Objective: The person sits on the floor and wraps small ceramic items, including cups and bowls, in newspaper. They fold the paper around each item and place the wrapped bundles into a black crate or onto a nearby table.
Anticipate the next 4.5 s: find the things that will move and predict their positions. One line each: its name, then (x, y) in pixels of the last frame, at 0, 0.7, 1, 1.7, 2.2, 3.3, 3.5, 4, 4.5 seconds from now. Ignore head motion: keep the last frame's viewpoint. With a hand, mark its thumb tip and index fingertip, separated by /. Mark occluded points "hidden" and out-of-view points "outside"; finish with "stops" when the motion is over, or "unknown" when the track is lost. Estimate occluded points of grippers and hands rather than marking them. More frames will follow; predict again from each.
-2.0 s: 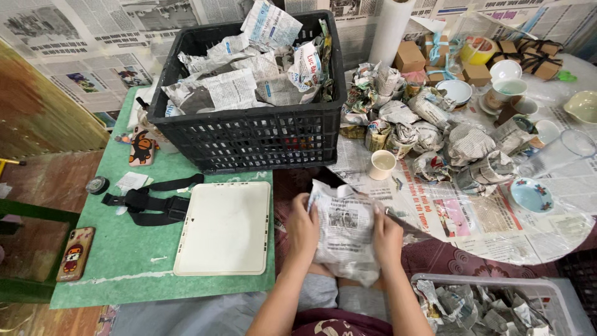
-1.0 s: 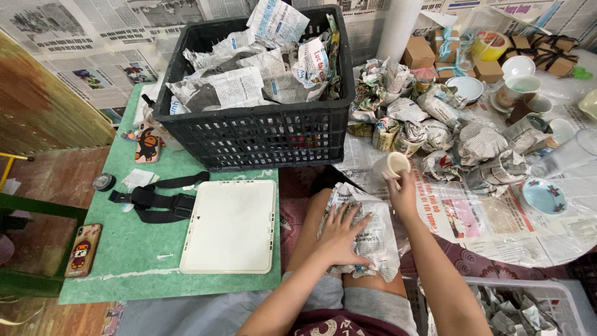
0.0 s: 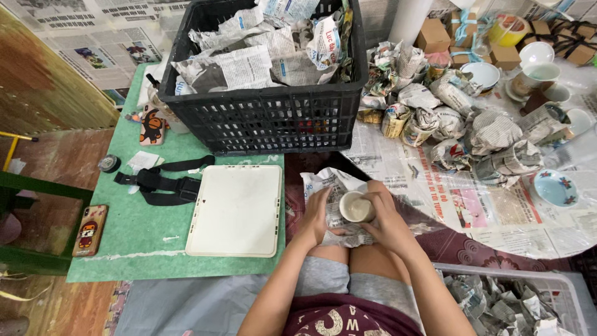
small cream ceramic cup: (355, 207) (342, 219) (343, 216) (348, 213) (346, 212) hidden hidden hidden hidden
newspaper sheet with a black-and-white photo: (338, 207) (333, 213) (336, 212) (345, 217) (341, 217) (338, 210) (338, 210) (343, 216) (347, 216)
left hand: (339, 229)/(328, 189) (323, 206)/(316, 192) (327, 193)/(327, 183) (347, 223)/(346, 191) (341, 215)/(343, 184) (342, 205)/(351, 192) (342, 205)/(349, 194) (349, 230)/(349, 208) (344, 212)/(344, 207)
right hand: (361, 227)/(365, 200) (353, 237)/(345, 201) (351, 235)/(347, 206) (356, 229)/(361, 200) (371, 243)/(370, 236) (361, 220)/(360, 209) (356, 208)/(365, 189) (352, 213)/(360, 195) (356, 207)/(363, 195)

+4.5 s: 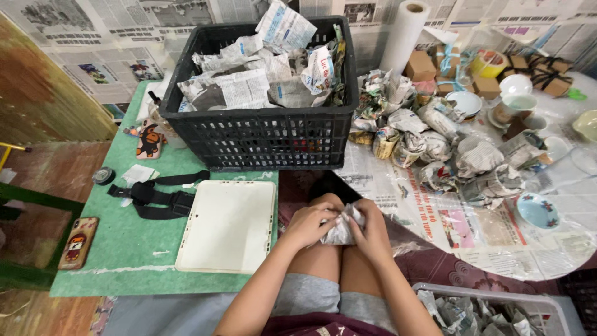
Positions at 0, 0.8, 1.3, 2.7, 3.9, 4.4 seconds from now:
newspaper sheet with a black-and-white photo: (340, 227) (324, 222) (338, 215) (381, 226) (379, 221) (384, 221)
left hand: (338, 222)/(337, 218) (325, 206)/(321, 206) (316, 212)/(314, 197) (363, 208)/(354, 195) (375, 232)/(371, 225) (393, 230)/(389, 215)
right hand: (350, 217)/(356, 206) (324, 242)/(328, 200) (337, 235)/(354, 201) (362, 240)/(378, 217) (362, 233)/(377, 210) (362, 236)/(374, 216)

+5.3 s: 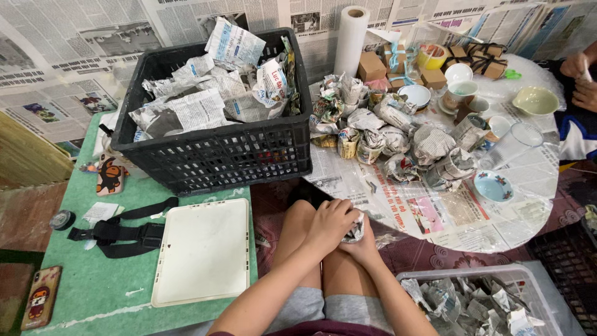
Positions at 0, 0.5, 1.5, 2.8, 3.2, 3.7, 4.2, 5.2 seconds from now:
left hand: (350, 223)/(355, 214) (356, 231)/(349, 227) (348, 231)/(349, 230) (351, 228)/(352, 228) (349, 230)/(350, 229) (349, 234)/(351, 233) (347, 234)/(354, 227) (319, 206)/(318, 202)

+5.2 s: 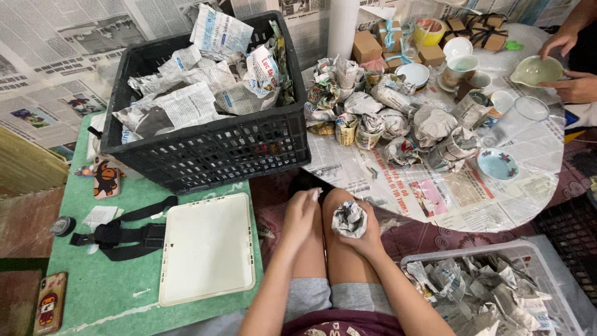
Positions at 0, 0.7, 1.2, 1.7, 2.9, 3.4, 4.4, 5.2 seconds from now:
newspaper sheet with a black-and-white photo: (349, 220) (341, 218) (345, 201) (332, 185) (326, 177) (321, 180) (330, 183) (353, 190)
left hand: (318, 198)/(317, 193) (323, 198)/(339, 195) (326, 190)/(342, 184) (314, 179)/(324, 172) (318, 186)/(323, 184) (312, 182)/(313, 182) (304, 176)/(319, 175) (336, 174)/(352, 174)
right hand: (338, 233)/(354, 204) (322, 231)/(342, 195) (329, 215)/(352, 184) (320, 196)/(338, 165) (312, 195)/(327, 164) (309, 195)/(321, 164) (314, 195)/(336, 165) (347, 208)/(350, 166)

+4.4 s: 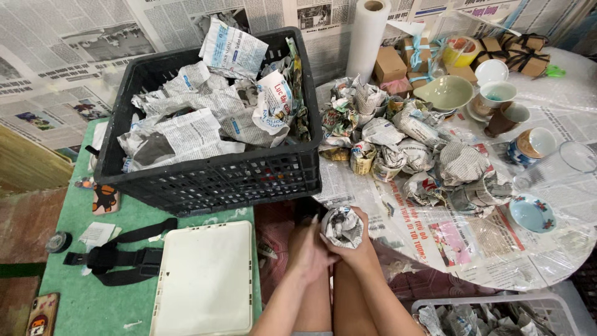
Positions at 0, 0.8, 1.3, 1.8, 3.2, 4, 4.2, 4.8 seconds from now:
newspaper sheet with a black-and-white photo: (342, 228) (369, 241) (373, 238) (369, 227) (460, 162) (461, 123) (457, 121) (462, 126)
left hand: (315, 220)/(331, 215) (350, 218)/(367, 218) (351, 219)/(366, 214) (360, 216)/(359, 207) (444, 137)/(450, 125) (424, 162)/(430, 160) (425, 163)/(430, 161) (435, 198)/(441, 193)
right hand: (324, 241)/(350, 209) (361, 267)/(367, 218) (369, 259)/(376, 217) (372, 270)/(379, 206) (463, 167)/(476, 148) (451, 131)/(469, 113) (446, 130)/(469, 106) (538, 200)/(537, 208)

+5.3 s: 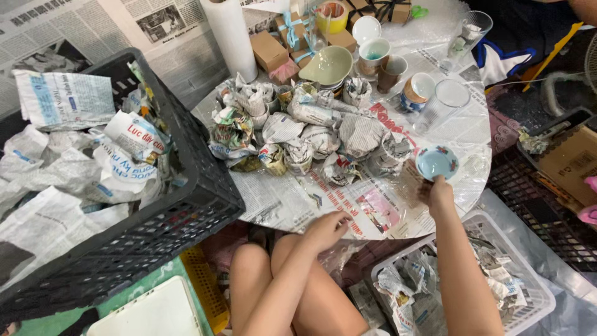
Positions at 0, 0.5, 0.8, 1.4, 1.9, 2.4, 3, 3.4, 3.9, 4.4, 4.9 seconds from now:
light blue patterned bowl: (437, 164) (326, 209) (310, 201) stops
crumpled newspaper piece with blue print: hidden hidden hidden hidden hidden hidden (434, 294) (462, 282) (522, 280) (313, 293) (284, 277)
left hand: (347, 225)/(349, 219) (309, 197)/(307, 202) (297, 199)/(292, 201) (359, 236)/(361, 229) (411, 293)/(412, 287) (390, 308)/(384, 298) (388, 304)/(381, 297) (408, 286)/(396, 284) (396, 282)/(405, 277) (316, 299)/(310, 279) (297, 313)/(297, 296)
right hand: (437, 173)/(422, 179) (338, 213)/(337, 229) (324, 204)/(325, 225) (403, 286)/(411, 264) (462, 295)/(465, 288) (476, 298)/(481, 283) (450, 322)/(456, 297) (483, 289)/(482, 282) (503, 270)/(491, 258) (346, 328)/(357, 283) outside/(306, 301)

